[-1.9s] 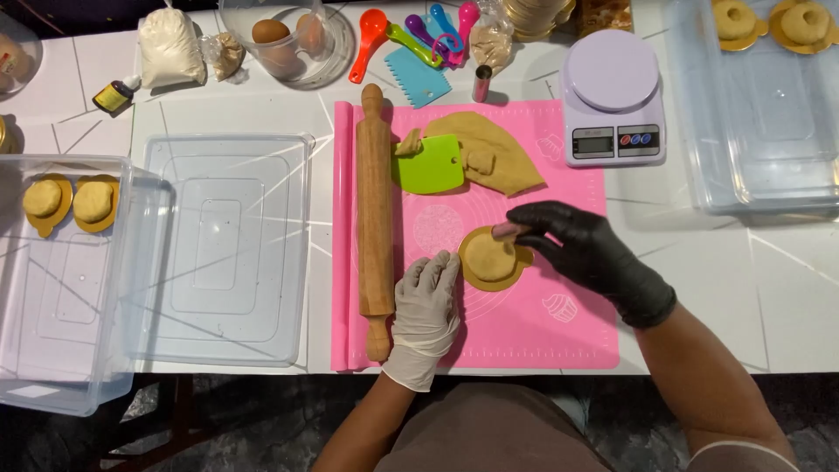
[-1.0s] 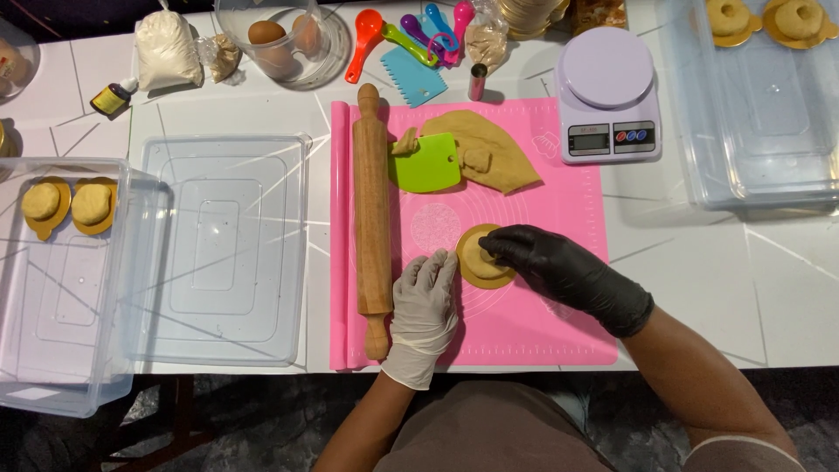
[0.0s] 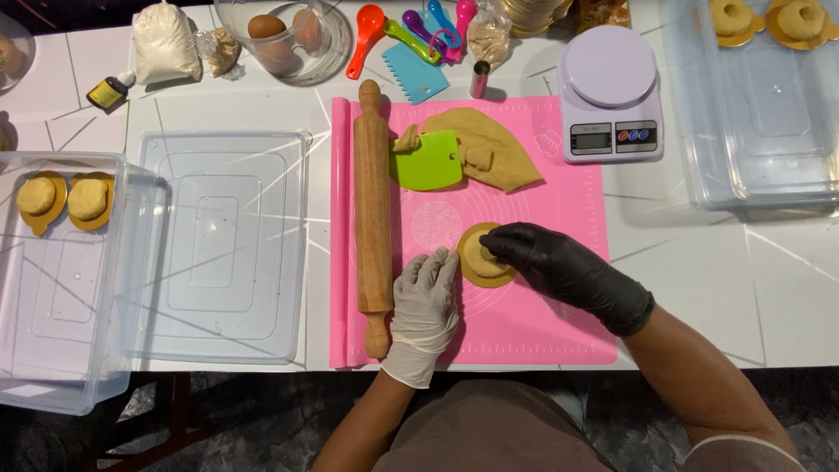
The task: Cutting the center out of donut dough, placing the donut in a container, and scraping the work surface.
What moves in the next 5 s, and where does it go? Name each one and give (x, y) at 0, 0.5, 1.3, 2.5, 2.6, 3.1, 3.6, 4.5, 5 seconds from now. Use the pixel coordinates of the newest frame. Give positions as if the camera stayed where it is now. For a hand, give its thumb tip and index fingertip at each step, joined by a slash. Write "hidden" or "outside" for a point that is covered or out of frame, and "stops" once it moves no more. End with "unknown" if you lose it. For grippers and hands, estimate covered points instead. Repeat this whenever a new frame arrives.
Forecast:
right hand: (501, 260)/(487, 246) (501, 261)/(484, 247) (500, 259)/(485, 250) (493, 260)/(487, 223) (510, 246)/(491, 222) (510, 260)/(486, 252) (488, 276)/(473, 236) (499, 266)/(486, 254) (502, 264)/(480, 252)

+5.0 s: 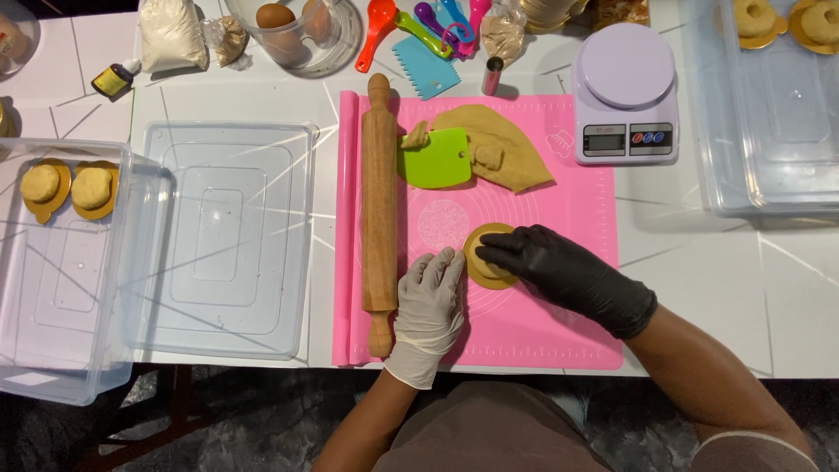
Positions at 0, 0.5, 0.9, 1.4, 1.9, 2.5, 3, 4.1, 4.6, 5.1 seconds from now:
small metal tube cutter: hidden hidden (493, 250) (493, 250) (546, 155) (547, 112) (555, 108) stops
right hand: (509, 265)/(487, 253) (508, 265)/(481, 250) (496, 262)/(490, 240) (494, 258)/(492, 245) (554, 154)/(561, 132) (552, 104)/(551, 85) (560, 107)/(561, 81) (568, 246)/(566, 211) (545, 264)/(546, 230) (570, 253)/(572, 215)

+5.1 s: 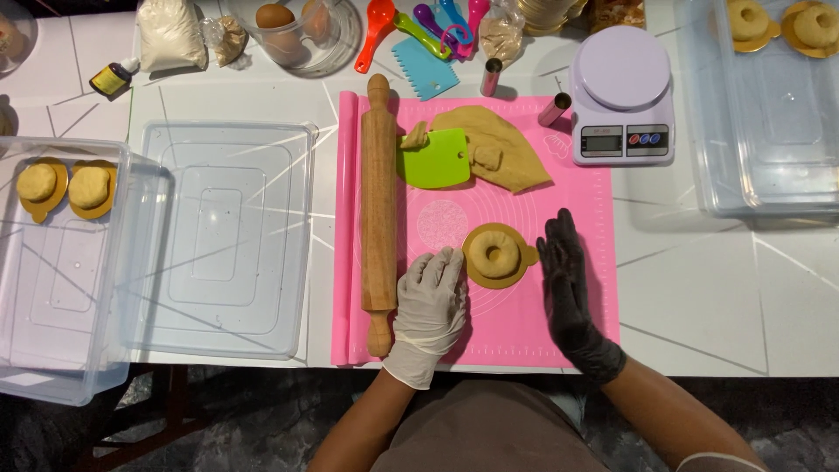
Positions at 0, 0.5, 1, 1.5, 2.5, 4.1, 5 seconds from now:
dough donut on gold board: (496, 254) (496, 254) (495, 254) (511, 220) (787, 81) (750, 81) (753, 82)
left hand: (461, 283)/(461, 254) (488, 292)/(461, 239) (489, 287)/(459, 239) (481, 283)/(462, 241) (478, 285)/(460, 248) stops
right hand: (565, 254)/(568, 217) (537, 272)/(539, 250) (527, 257)/(537, 246) (549, 223)/(551, 205) (810, 84)/(817, 77) (770, 105)/(770, 99) (792, 76)/(785, 68)

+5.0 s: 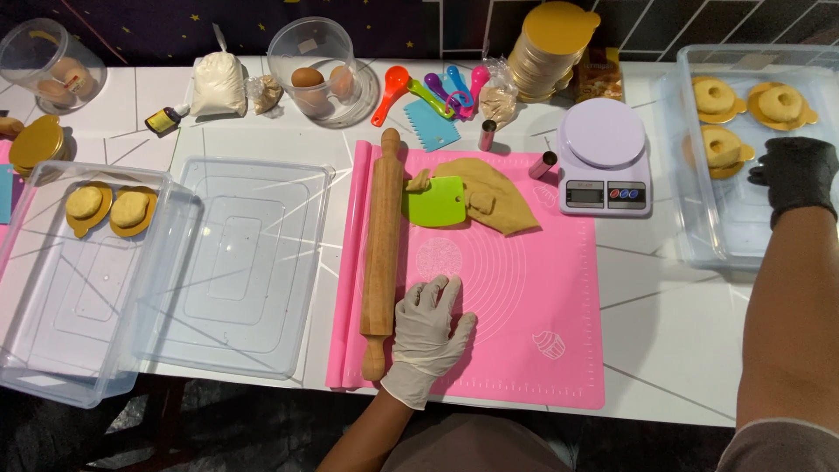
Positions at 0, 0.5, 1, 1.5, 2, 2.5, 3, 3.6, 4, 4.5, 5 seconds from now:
green dough scraper: (435, 202) (435, 202) (435, 202) (438, 217) (445, 249) stops
small lump of dough scraps: (481, 202) (481, 202) (490, 202) (482, 196) (453, 230) (454, 195) (454, 155) (463, 194) (465, 210) (486, 198) (544, 164)
left hand: (470, 314)/(456, 279) (474, 326)/(458, 285) (463, 322)/(454, 281) (454, 317)/(447, 282) stops
right hand: (767, 146)/(761, 139) (593, 201)/(592, 192) (482, 203)/(485, 188) (465, 211)/(475, 213) (452, 241)/(451, 221) (422, 196)/(419, 186) (443, 173)/(437, 152) (466, 210)/(453, 168) (469, 216)/(450, 199) (474, 211)/(472, 190) (504, 220)/(481, 195)

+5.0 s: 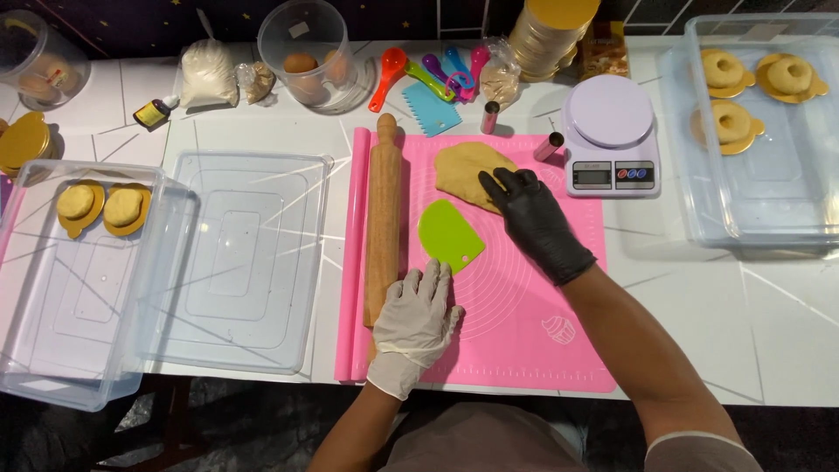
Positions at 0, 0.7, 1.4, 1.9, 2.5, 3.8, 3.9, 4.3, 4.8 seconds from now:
small lump of dough scraps: (545, 146) (625, 95) (623, 107) (623, 107) (619, 105) (555, 232) stops
right hand: (505, 204)/(480, 180) (616, 102)/(624, 76) (507, 250)/(504, 236) (550, 216)/(554, 209) (614, 118)/(631, 87) (598, 207)/(623, 181) (595, 208)/(623, 180) (592, 213)/(613, 185) (549, 239)/(557, 210)

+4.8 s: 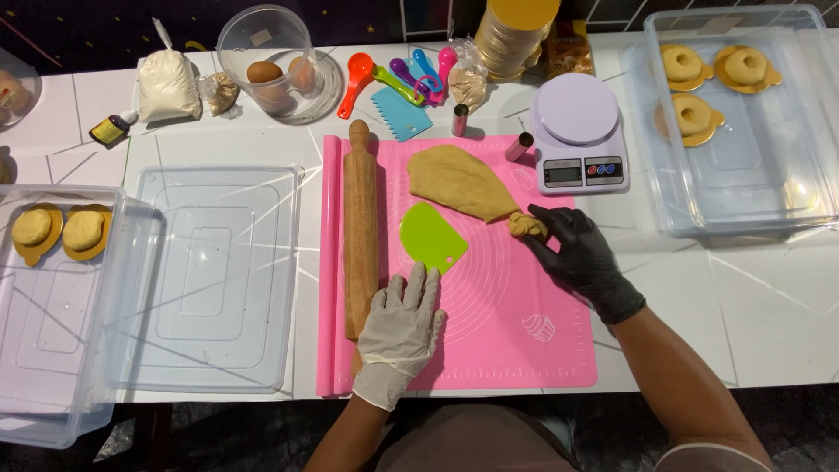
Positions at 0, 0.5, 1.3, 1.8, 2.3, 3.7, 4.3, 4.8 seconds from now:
green dough scraper: (434, 237) (434, 237) (434, 237) (434, 237) (434, 237) (429, 244) (431, 247) (445, 258)
small lump of dough scraps: (527, 227) (526, 224) (590, 103) stops
left hand: (438, 311)/(435, 271) (439, 311)/(435, 271) (440, 310)/(436, 270) (440, 312)/(436, 272) (441, 314)/(435, 274) (437, 330)/(444, 296) (410, 288)/(415, 264) (426, 283)/(428, 238)
right hand: (524, 237)/(529, 208) (523, 234)/(526, 209) (586, 111)/(599, 94) (542, 215)/(544, 209) (516, 247)/(516, 242) (430, 260)/(459, 239) (434, 291)/(463, 236) (450, 294)/(475, 240)

